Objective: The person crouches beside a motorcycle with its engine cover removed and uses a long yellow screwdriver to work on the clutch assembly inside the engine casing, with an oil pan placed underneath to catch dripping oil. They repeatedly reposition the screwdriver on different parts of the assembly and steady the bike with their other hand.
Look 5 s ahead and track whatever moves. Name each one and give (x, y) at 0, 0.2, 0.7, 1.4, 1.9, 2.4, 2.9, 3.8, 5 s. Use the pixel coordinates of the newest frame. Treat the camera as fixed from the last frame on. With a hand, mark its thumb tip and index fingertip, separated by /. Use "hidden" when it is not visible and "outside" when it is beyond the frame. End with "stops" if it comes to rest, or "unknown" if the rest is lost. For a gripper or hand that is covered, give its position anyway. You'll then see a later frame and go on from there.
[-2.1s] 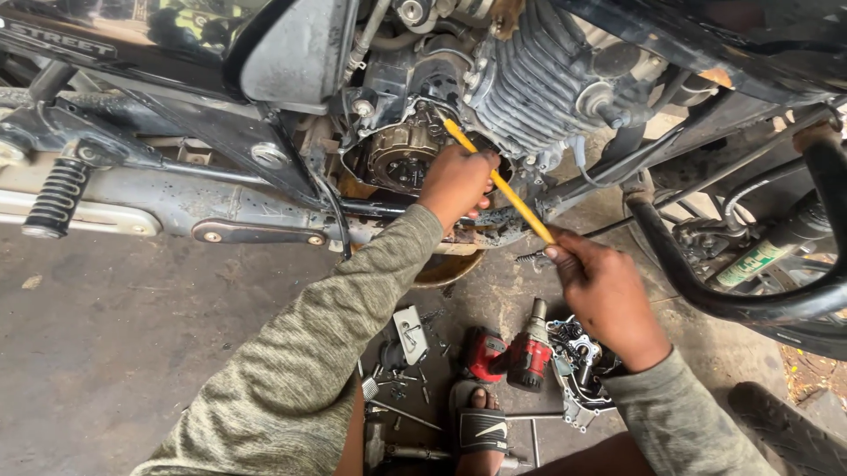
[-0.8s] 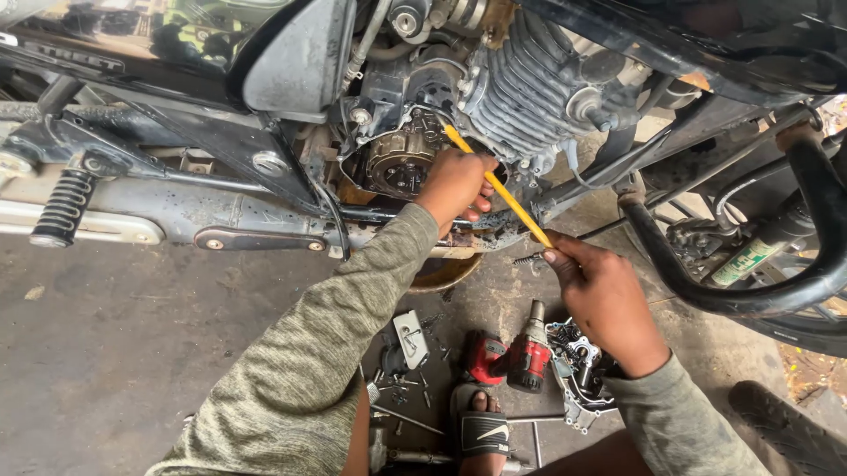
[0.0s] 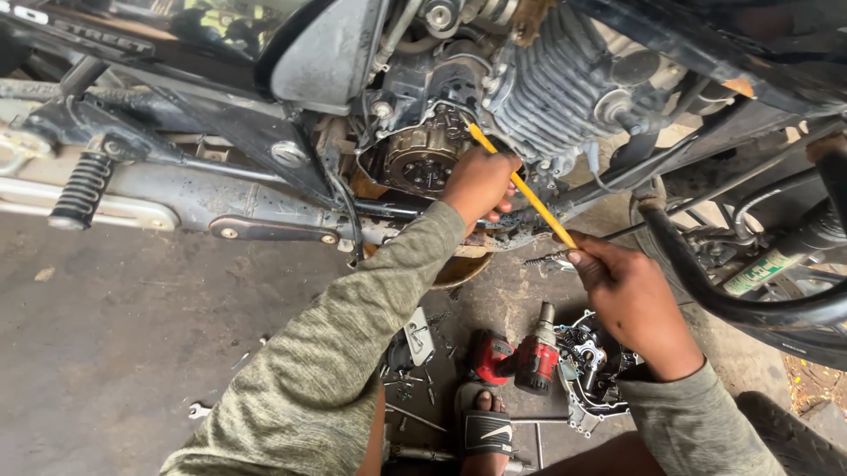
long yellow screwdriver with green handle: (545, 214) (550, 219) (554, 218) (582, 243) (585, 245) (593, 250) (590, 263) (610, 254) (591, 266)
left hand: (516, 161)/(509, 180) (518, 162)/(512, 182) (519, 161)/(514, 179) (556, 193)/(547, 211) (557, 189)/(548, 208) (562, 198)/(550, 221) (563, 210)/(551, 230) (584, 205)/(574, 221) (561, 212)/(546, 231)
right hand: (573, 258)/(577, 243) (574, 260)/(574, 241) (582, 259)/(580, 242) (613, 290)/(607, 271) (611, 285)/(611, 269) (621, 291)/(621, 273) (614, 306)/(606, 294) (640, 292)/(633, 280) (616, 301)/(605, 300)

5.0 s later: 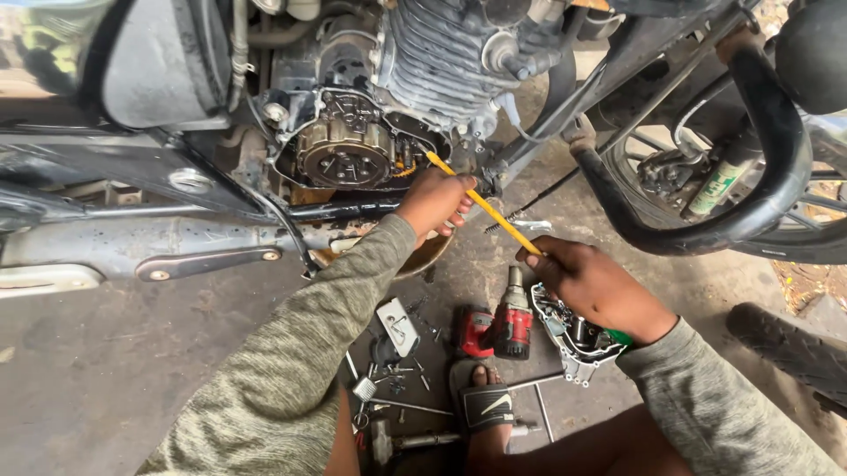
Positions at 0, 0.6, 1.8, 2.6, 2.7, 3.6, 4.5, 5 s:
long yellow screwdriver with green handle: (510, 229) (497, 220) (481, 222) (479, 220) (474, 216) (457, 208) (454, 200) (457, 199)
left hand: (472, 181)/(465, 202) (454, 164)/(451, 185) (445, 169)/(446, 185) (442, 148)/(444, 178) (438, 145)/(442, 174) (413, 137)/(413, 167) (404, 128)/(407, 162) (407, 128)/(410, 163)
right hand: (529, 261)/(526, 261) (516, 257)/(515, 242) (498, 263)/(489, 261) (503, 270)/(498, 259) (500, 265)/(495, 256) (483, 251)/(477, 245) (482, 241)/(473, 233) (488, 240)/(478, 235)

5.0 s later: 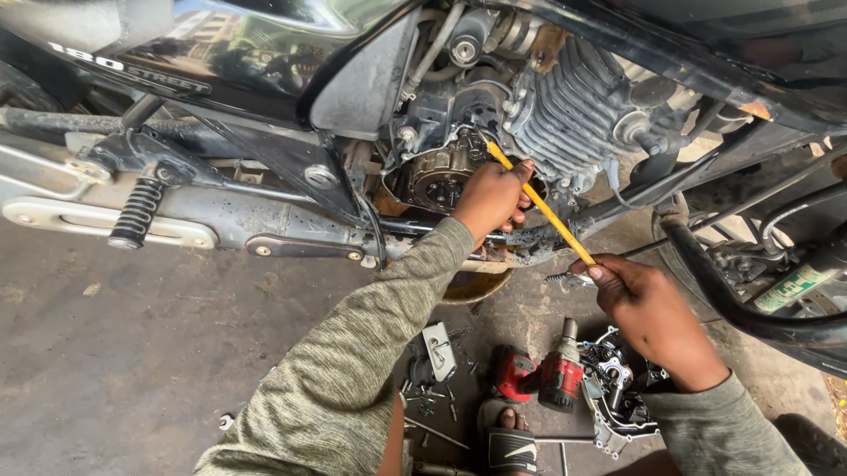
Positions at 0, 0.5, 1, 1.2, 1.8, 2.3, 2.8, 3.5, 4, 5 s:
long yellow screwdriver with green handle: (565, 234) (569, 239) (572, 240) (561, 237) (561, 238) (557, 236) (555, 236) (520, 242) (464, 262) (410, 279)
left hand: (531, 163)/(521, 193) (533, 168)/(521, 197) (531, 169)/(525, 191) (523, 171)/(518, 186) (522, 169)/(513, 193) (521, 167)/(516, 190) (506, 163)/(506, 187) (491, 167)/(485, 188) (466, 189)/(456, 214) (428, 208)/(422, 216)
right hand: (593, 277)/(579, 270) (598, 281)/(585, 271) (599, 278)/(586, 272) (594, 275)/(580, 270) (589, 278)/(575, 271) (587, 276)/(574, 269) (578, 267)/(573, 258) (531, 277)/(526, 284) (463, 297)/(454, 312) (408, 305)/(389, 335)

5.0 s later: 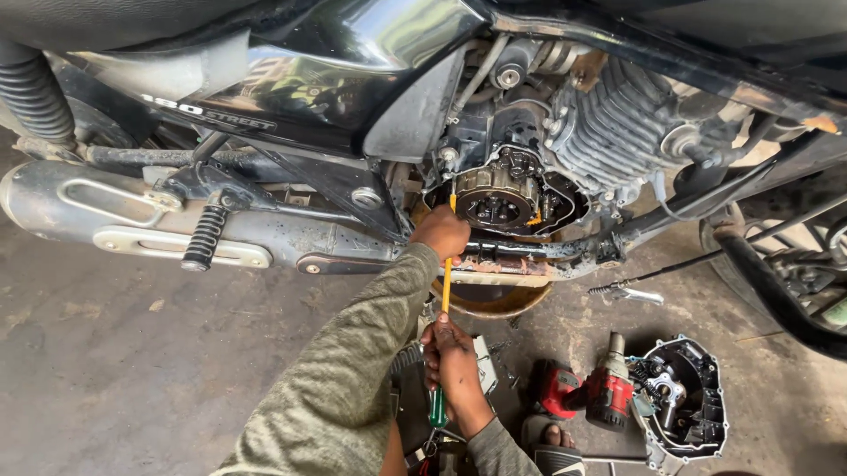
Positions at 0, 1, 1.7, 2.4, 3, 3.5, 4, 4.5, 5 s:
long yellow screwdriver with green handle: (446, 291) (439, 301) (440, 303) (457, 302) (453, 305) (442, 306) stops
left hand: (462, 222)/(456, 229) (439, 245)/(437, 256) (438, 262)/(429, 269) (448, 282)/(438, 283) (456, 283)/(443, 283) (451, 285)/(442, 286) (458, 286)/(445, 287) (454, 291)/(445, 288) (450, 290)/(442, 291)
right hand: (445, 315)/(427, 344) (442, 331)/(432, 369) (440, 324)/(431, 357) (460, 315)/(458, 329) (454, 318)/(452, 328) (442, 320)/(436, 340) stops

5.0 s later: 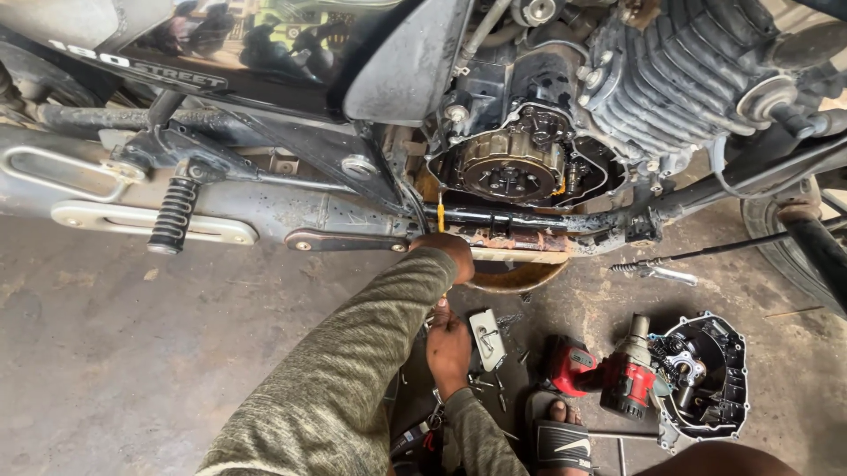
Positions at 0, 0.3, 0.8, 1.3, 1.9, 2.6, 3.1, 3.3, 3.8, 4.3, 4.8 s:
long yellow screwdriver with green handle: (442, 288) (444, 292) (450, 278) (439, 291) (447, 290) (447, 288) (443, 289) (442, 293) (464, 296) (480, 301) (478, 301)
left hand: (453, 271)/(444, 271) (455, 270)/(444, 270) (454, 268)/(436, 243) (451, 268)/(436, 255) (451, 269)/(441, 265) (453, 268)/(441, 264) (451, 267)/(440, 265) (450, 268)/(442, 267) (469, 269)/(459, 264) (485, 271)/(477, 267) (477, 279)/(475, 258)
right hand: (442, 299)/(435, 318) (441, 300)/(433, 313) (450, 301)/(446, 303) (439, 302)/(432, 324) (447, 300)/(437, 318) (445, 297)/(436, 322) (440, 299)/(430, 323) (442, 298)/(432, 325) (468, 310)/(461, 344) (481, 318)/(463, 342) (478, 313)/(469, 343)

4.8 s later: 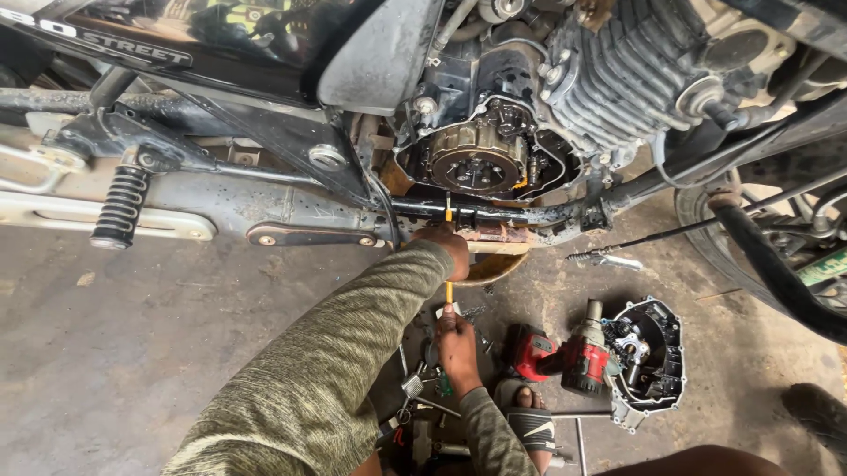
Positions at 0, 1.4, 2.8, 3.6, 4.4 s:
long yellow screwdriver with green handle: (449, 291) (446, 279) (434, 296) (436, 294) (430, 299)
left hand: (448, 269)/(446, 250) (449, 272)/(440, 223) (444, 269)/(435, 252) (439, 271)/(430, 261) (439, 272)/(429, 264)
right hand: (449, 303)/(440, 333) (440, 304)/(436, 303) (425, 311)/(413, 316) (434, 309)/(427, 330) (427, 308)/(416, 332)

